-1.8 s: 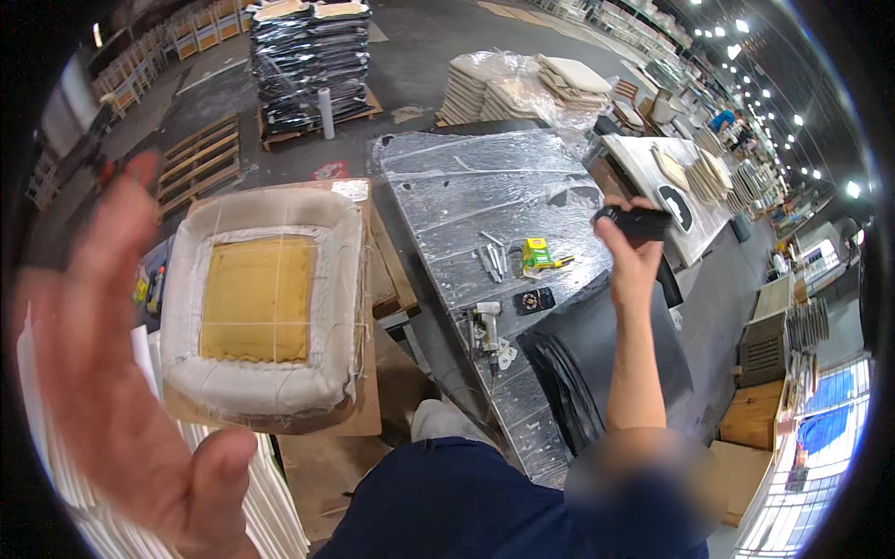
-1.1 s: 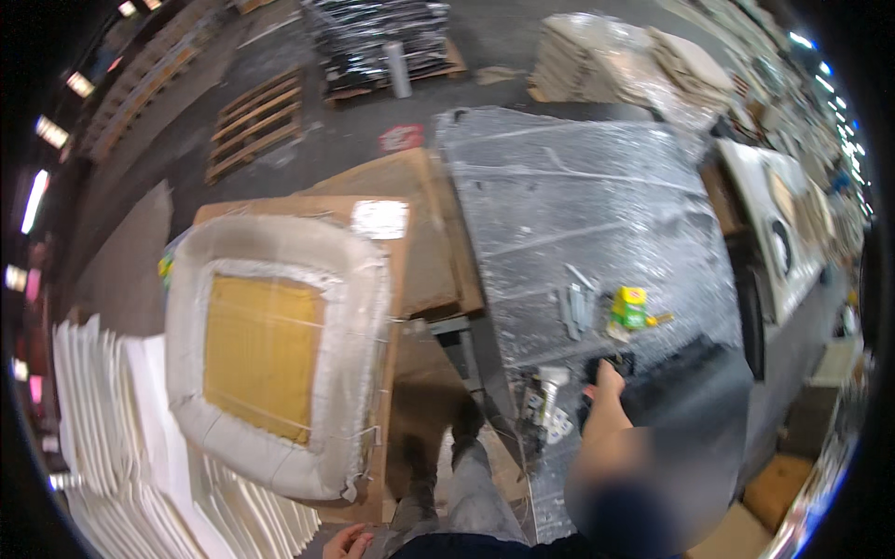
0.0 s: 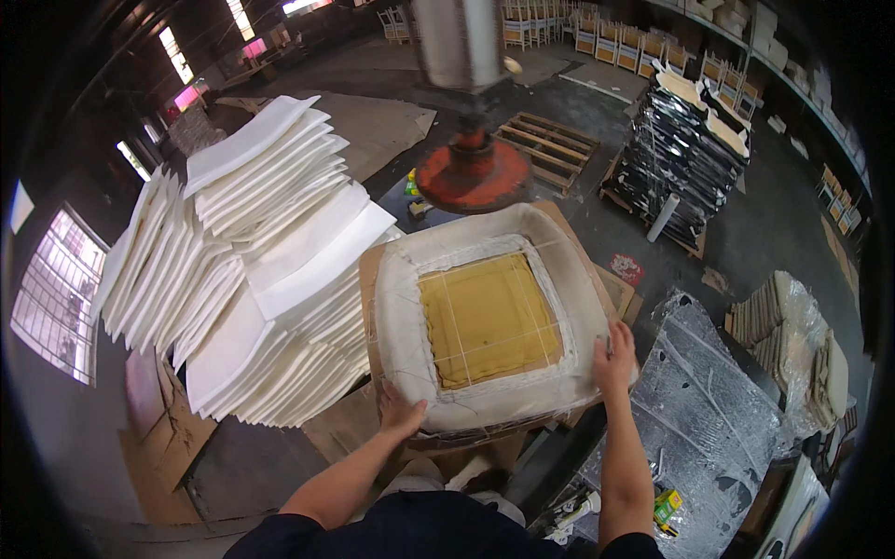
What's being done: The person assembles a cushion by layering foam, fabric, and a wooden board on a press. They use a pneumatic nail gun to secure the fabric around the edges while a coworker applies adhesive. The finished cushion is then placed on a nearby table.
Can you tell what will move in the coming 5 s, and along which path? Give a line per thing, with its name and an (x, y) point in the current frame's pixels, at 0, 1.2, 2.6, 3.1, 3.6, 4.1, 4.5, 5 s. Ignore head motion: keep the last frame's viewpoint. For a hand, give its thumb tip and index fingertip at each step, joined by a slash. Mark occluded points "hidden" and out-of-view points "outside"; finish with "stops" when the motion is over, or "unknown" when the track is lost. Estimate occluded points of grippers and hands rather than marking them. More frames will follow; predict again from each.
left hand: (427, 400)/(383, 375) (393, 379)/(403, 352) (432, 426)/(451, 399) (393, 367)/(399, 343) (379, 349)/(389, 334) (376, 354)/(388, 333) (430, 401)/(452, 382) (456, 420)/(473, 395)
right hand: (597, 342)/(612, 320) (543, 424)/(553, 411) (511, 555)/(511, 557) (554, 543)/(556, 542) (456, 536)/(457, 536) (466, 538)/(470, 538) outside outside

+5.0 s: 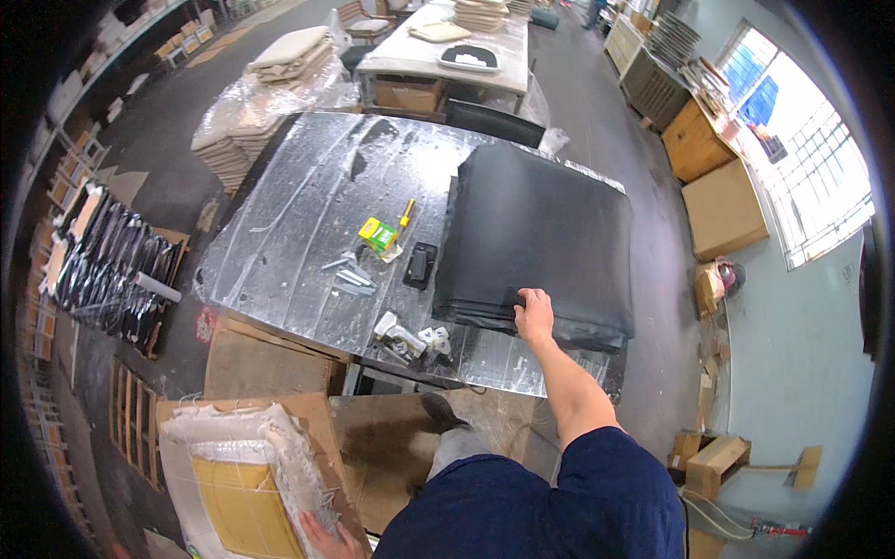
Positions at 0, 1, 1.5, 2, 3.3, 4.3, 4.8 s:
black fabric sheet: (543, 235) (542, 237) (539, 232) (534, 221) (300, 551) (404, 497) outside
left hand: (335, 519)/(307, 511) (324, 501)/(291, 500) (328, 508)/(296, 509) (336, 526)/(302, 519) outside outside outside
right hand: (517, 302)/(519, 292) (550, 314)/(554, 308) (557, 302)/(558, 301) (563, 253)/(564, 251) outside outside (341, 534)/(329, 517)

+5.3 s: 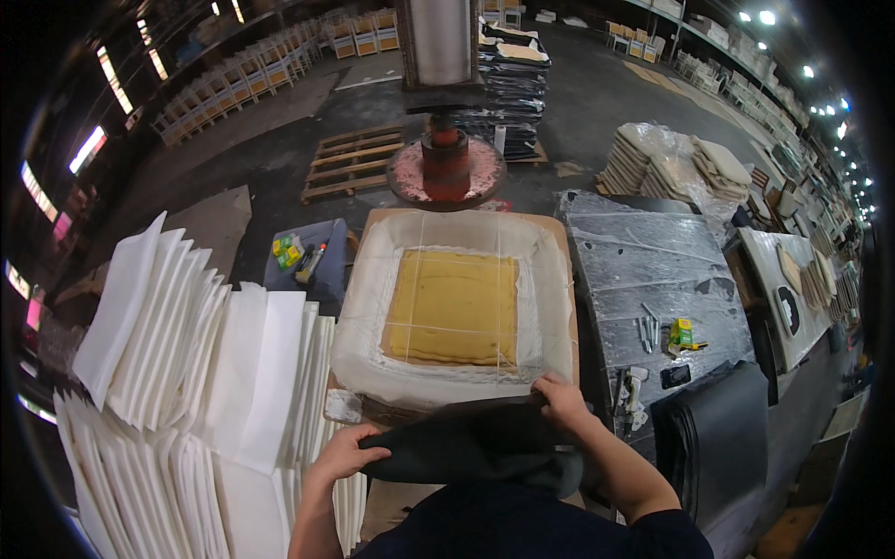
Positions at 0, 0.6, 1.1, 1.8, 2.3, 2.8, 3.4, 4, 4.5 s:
square padded seat mold with yellow center: (453, 307) (453, 311) (451, 311) (449, 302) (471, 275) (466, 231) (466, 231) hidden hidden
black fabric sheet: (468, 442) (451, 446) (467, 440) (474, 434) (494, 432) (499, 433) (476, 348) (468, 318) (460, 312)
left hand: (388, 452)/(383, 445) (354, 447)/(356, 439) (377, 458)/(377, 451) (376, 469)/(377, 463) (382, 478)/(390, 468) (382, 471)/(392, 463) (338, 325)/(338, 323) (340, 245)/(341, 247) (340, 268)/(315, 252)
right hand: (541, 405)/(534, 391) (573, 408)/(560, 391) (571, 393)/(555, 377) (584, 383)/(570, 374) (599, 396)/(586, 387) (605, 405)/(596, 392) (582, 269)/(584, 263) (526, 208)/(529, 204) (525, 215)/(536, 190)

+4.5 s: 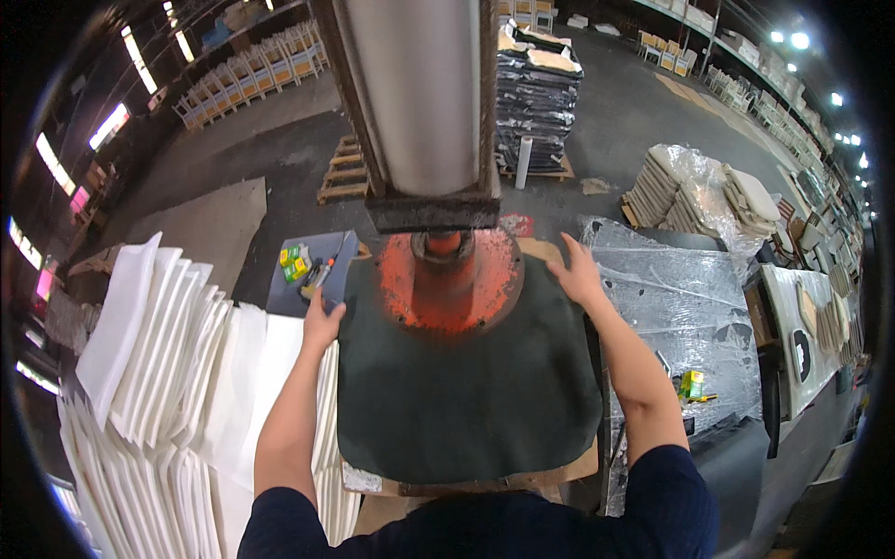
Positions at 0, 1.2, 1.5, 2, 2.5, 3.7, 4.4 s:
black fabric sheet: (468, 366) (466, 388) (469, 382) (470, 382) (468, 372) (456, 368) (418, 366)
left hand: (346, 303)/(322, 282) (355, 455)/(355, 452) (355, 455)/(358, 452) (346, 451)/(350, 452) (330, 443)/(325, 439) (350, 430)/(338, 418) (361, 425)/(343, 411)
right hand: (553, 264)/(568, 235) (595, 405)/(594, 405) (600, 406)/(601, 405) (601, 408)/(601, 410) (595, 398)/(596, 402) (597, 384)/(595, 377) (472, 465)/(467, 448)

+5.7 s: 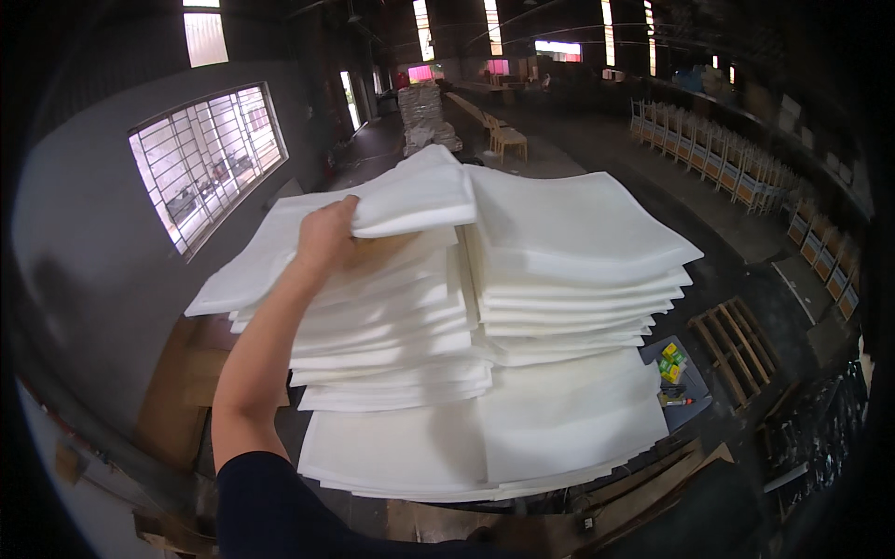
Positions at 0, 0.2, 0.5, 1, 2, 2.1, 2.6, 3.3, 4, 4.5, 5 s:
wooden seat board with white foam backing: (336, 224) (356, 240) (349, 251) (367, 175) (571, 307) (590, 351) (641, 467) (665, 435) (722, 548) outside outside
left hand: (348, 226)/(355, 202) (380, 285)/(377, 238) (339, 305)/(332, 260) (341, 172)/(329, 139) (602, 160)/(584, 38) (620, 229)/(621, 46) (775, 375)/(762, 263) (532, 392)/(524, 377) (691, 475)/(703, 486) (687, 499)/(683, 509) (663, 510)/(658, 507)
right hand: outside outside outside outside outside (695, 525)/(701, 512) outside outside/(724, 546) unknown

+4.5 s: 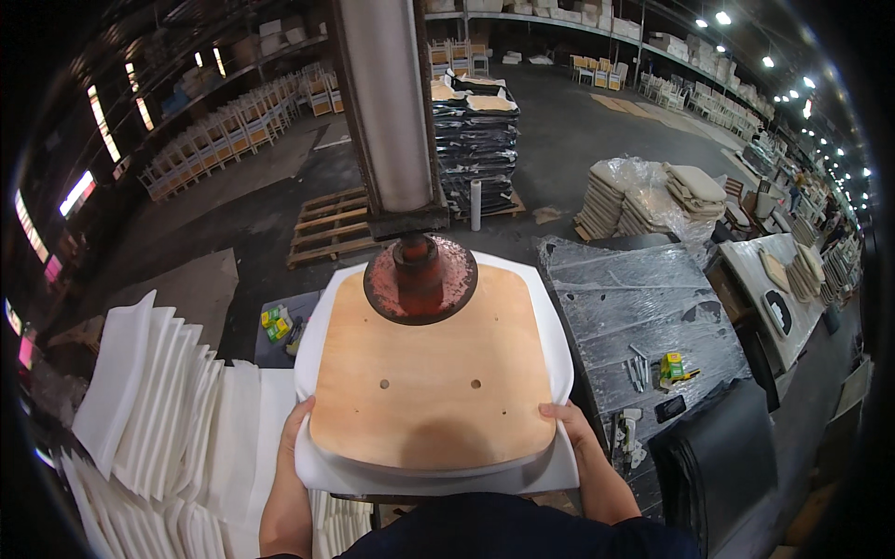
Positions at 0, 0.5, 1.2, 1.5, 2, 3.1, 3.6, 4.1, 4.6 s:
wooden seat board with white foam backing: (431, 363) (439, 382) (432, 388) (433, 385) (442, 385) (441, 386) (441, 385) (446, 388) (437, 388)
left hand: (314, 393)/(336, 391) (335, 409)/(342, 406) (346, 441)/(332, 425) (321, 433)/(324, 430) (327, 439)/(330, 430) (334, 379)/(333, 373) (349, 334)/(343, 329) (342, 406)/(340, 408) (390, 501)/(400, 490)
right hand: (539, 409)/(540, 386) (538, 414)/(536, 395) (542, 409)/(542, 398) (536, 404)/(540, 393) (547, 400)/(568, 383) (538, 341)/(542, 342) (453, 272)/(454, 257) (460, 288)/(461, 270) (541, 401)/(553, 369)

